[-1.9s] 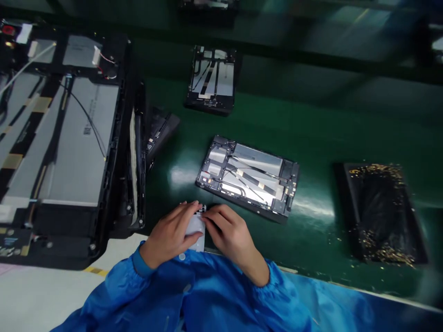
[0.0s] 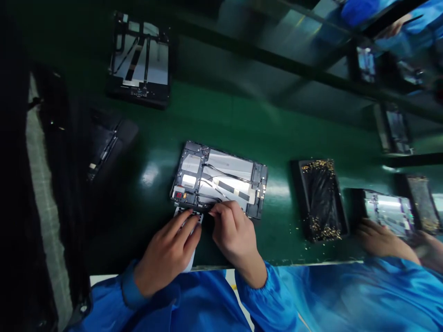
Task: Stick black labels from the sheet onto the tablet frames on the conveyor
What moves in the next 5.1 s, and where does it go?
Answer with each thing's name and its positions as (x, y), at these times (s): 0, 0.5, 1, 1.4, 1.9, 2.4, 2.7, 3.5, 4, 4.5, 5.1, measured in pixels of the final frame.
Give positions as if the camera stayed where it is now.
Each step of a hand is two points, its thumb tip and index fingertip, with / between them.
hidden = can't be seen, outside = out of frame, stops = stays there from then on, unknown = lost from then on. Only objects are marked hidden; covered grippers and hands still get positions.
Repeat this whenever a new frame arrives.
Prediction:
white sheet of black labels: (190, 240) (189, 243) (188, 246) (188, 247) (188, 247) (189, 249) (185, 241) (181, 241) (188, 243) (212, 249) (221, 245)
left hand: (187, 233)/(199, 226) (191, 228)/(203, 208) (189, 224)/(204, 207) (190, 225)/(203, 207) (192, 224)/(204, 205) (192, 225)/(208, 204) (179, 235)/(188, 217) (178, 248)/(179, 221) (190, 247)/(186, 224) (202, 252)/(216, 231) (219, 229)/(233, 218)
right hand: (217, 210)/(208, 213) (214, 209)/(204, 209) (211, 209)/(205, 209) (214, 213)/(211, 210) (214, 210)/(209, 212) (213, 212)/(211, 215) (212, 215)/(208, 213) (183, 238)/(174, 237) (188, 237)/(185, 240) (251, 223)/(245, 225) (249, 217)/(243, 220)

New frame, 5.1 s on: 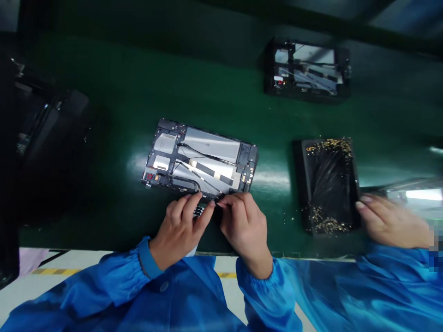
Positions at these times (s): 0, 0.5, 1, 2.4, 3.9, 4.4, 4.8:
black and silver tablet frame: (200, 160) (200, 160) (200, 160) (200, 160) outside outside outside
black and silver tablet frame: (310, 69) (310, 69) (310, 69) (310, 69) (310, 69) (243, 118) (214, 140)
white sheet of black labels: (195, 229) (196, 229) (195, 229) (195, 230) (174, 233) (152, 226) (148, 226)
left hand: (197, 213)/(210, 202) (201, 213)/(215, 199) (200, 214)/(215, 199) (201, 214)/(215, 198) (178, 209)/(181, 197) (150, 187)/(158, 181) (151, 209)/(155, 189)
right hand: (226, 201)/(219, 204) (225, 200)/(218, 204) (228, 206)/(227, 204) (226, 210)/(218, 203) (103, 10)/(120, 25) unknown

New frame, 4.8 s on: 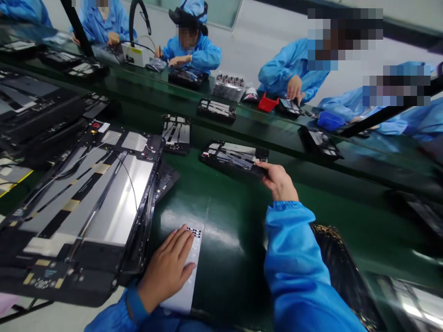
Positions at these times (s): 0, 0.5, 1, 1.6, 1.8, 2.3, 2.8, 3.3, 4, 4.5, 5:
black and silver tablet frame: (243, 208) (222, 218) stops
white sheet of black labels: (186, 272) (200, 284) (202, 284) (201, 280) (200, 279) (199, 274) stops
left hand: (189, 256)/(196, 237) (198, 285)/(204, 265) (199, 284)/(205, 262) (201, 270)/(203, 259) (204, 259)/(206, 254) (205, 259)/(205, 235) (204, 259)/(209, 233) (205, 257)/(207, 236) (205, 257)/(208, 235) (205, 258)/(208, 230) (199, 267)/(201, 240)

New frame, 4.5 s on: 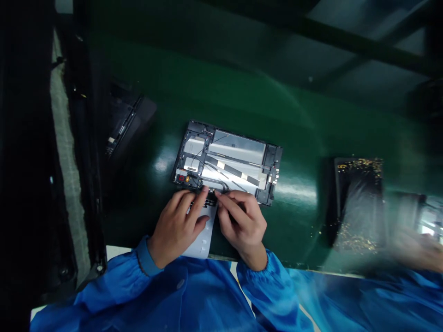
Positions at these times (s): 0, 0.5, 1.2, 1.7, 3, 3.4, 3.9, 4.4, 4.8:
white sheet of black labels: (202, 231) (199, 233) (202, 231) (201, 230) (200, 237) (221, 230) (231, 235) stops
left hand: (207, 214)/(209, 186) (200, 224)/(201, 198) (203, 222)/(202, 196) (202, 222)/(204, 193) (201, 224)/(205, 199) (215, 224)/(221, 214) (232, 217)/(243, 203) (230, 214)/(247, 199) (230, 215)/(249, 198)
right hand: (224, 203)/(214, 190) (205, 219)/(199, 217) (211, 194)/(206, 193) (212, 194)/(206, 194) (201, 218)/(193, 223) (258, 205)/(251, 208) (255, 202)/(250, 204) (255, 204)/(255, 203) (256, 205)/(254, 204)

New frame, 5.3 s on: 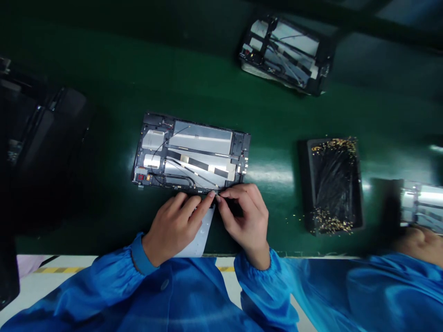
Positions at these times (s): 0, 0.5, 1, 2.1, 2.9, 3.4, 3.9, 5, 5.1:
black and silver tablet frame: (191, 155) (191, 155) (191, 155) (179, 163) (67, 1) outside stops
black and silver tablet frame: (287, 54) (287, 54) (287, 54) (287, 54) (287, 54) hidden hidden (194, 156) (194, 156)
white sheet of black labels: (198, 231) (198, 232) (198, 233) (194, 231) (194, 232) (198, 223) (195, 225) (159, 236) (158, 236)
left hand: (198, 208)/(213, 192) (198, 208)/(213, 192) (198, 209)/(215, 190) (196, 230)/(189, 195) (193, 224)/(189, 196) (193, 226)/(195, 195) (191, 225)/(193, 193) (154, 235)/(162, 211) (154, 235)/(162, 211)
right hand: (222, 195)/(220, 198) (221, 197)/(221, 198) (222, 197)/(219, 197) (220, 154)/(228, 153) (120, 18)/(129, 34) unknown

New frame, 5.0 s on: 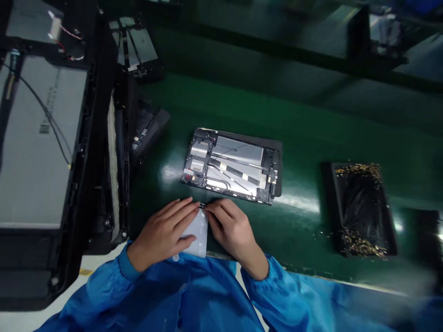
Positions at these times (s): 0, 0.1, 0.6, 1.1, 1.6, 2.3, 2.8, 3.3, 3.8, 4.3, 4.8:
white sheet of black labels: (197, 231) (196, 231) (194, 230) (198, 224) (200, 220) (200, 221) (200, 221) (200, 221) (199, 223) (191, 229) (190, 225)
left hand: (191, 231)/(201, 209) (191, 230)/(201, 209) (194, 230)/(199, 210) (201, 212)/(200, 207) (202, 203)/(205, 193) (202, 205)/(213, 187) (203, 205)/(213, 187) (204, 205)/(213, 188) (206, 211)/(208, 186) (194, 215)/(194, 202) (189, 220)/(191, 202)
right hand: (208, 210)/(200, 210) (209, 210)/(199, 208) (209, 215)/(197, 211) (228, 196)/(219, 197) (224, 190)/(215, 191) (220, 192)/(214, 190) (220, 193)/(217, 191) (222, 192)/(216, 191) (218, 202)/(212, 199) (192, 214)/(187, 217) (192, 212)/(189, 215)

